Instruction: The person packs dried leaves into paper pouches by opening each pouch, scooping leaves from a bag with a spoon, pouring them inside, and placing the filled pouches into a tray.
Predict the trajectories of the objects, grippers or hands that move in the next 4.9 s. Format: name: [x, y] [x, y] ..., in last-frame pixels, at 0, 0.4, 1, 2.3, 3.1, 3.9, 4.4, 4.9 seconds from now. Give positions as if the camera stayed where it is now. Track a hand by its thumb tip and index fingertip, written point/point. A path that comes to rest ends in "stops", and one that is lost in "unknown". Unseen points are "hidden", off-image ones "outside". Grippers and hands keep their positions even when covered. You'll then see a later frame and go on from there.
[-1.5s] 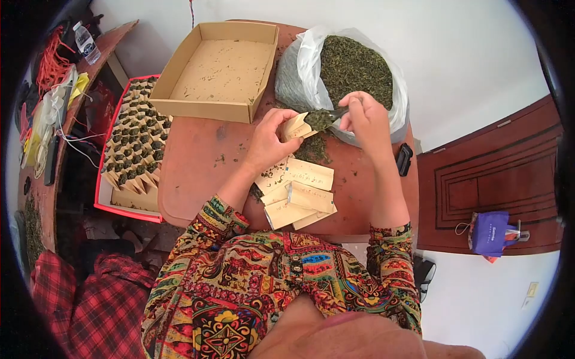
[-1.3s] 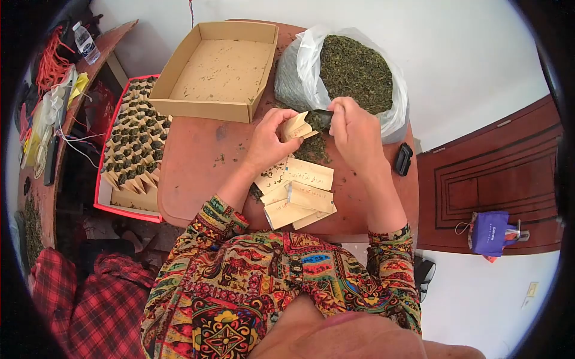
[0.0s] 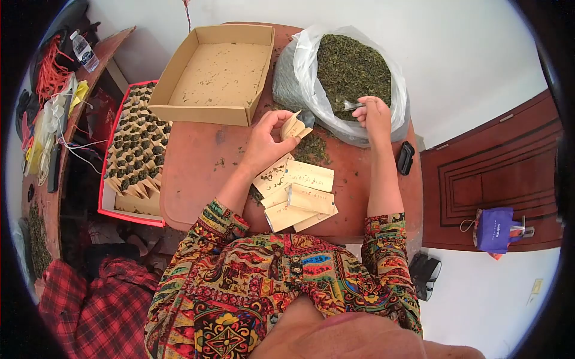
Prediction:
kraft paper pouch: [295, 127] [295, 128] [295, 127] [294, 126] [294, 127] [292, 126] [175, 169] [115, 190]
metal spoon: [350, 105] [350, 104] [322, 111] [327, 113] [315, 117] [344, 115] [360, 114] [355, 116]
left hand: [296, 139]/[292, 117] [296, 139]/[293, 119] [297, 140]/[293, 118] [296, 139]/[291, 117] [296, 141]/[293, 115] [296, 139]/[288, 114] [187, 180]/[170, 159] [119, 188]/[110, 188]
right hand: [369, 100]/[360, 100] [377, 95]/[366, 96] [342, 110]/[339, 106] [354, 99]/[343, 104] [337, 127]/[331, 115] [355, 112]/[351, 108] [381, 114]/[374, 109] [377, 115]/[368, 111]

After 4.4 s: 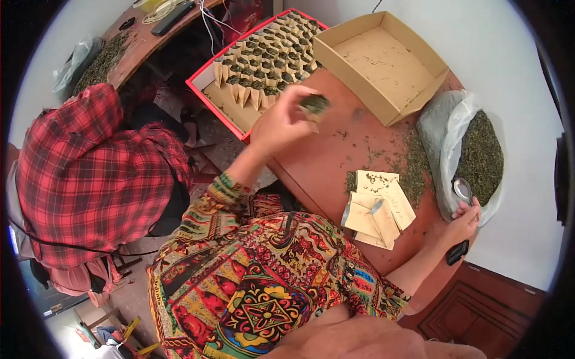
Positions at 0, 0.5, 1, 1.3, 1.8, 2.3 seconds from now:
kraft paper pouch: [312, 107] [215, 77] [222, 77] [223, 78] hidden hidden
left hand: [314, 124]/[314, 95] [220, 79]/[212, 73] [226, 77]/[217, 74] [223, 82]/[219, 75] [211, 75]/[208, 72] [385, 184]/[405, 173]
right hand: [477, 206]/[474, 198] [474, 204]/[470, 196] [470, 202]/[466, 193] [469, 201]/[466, 193] stops

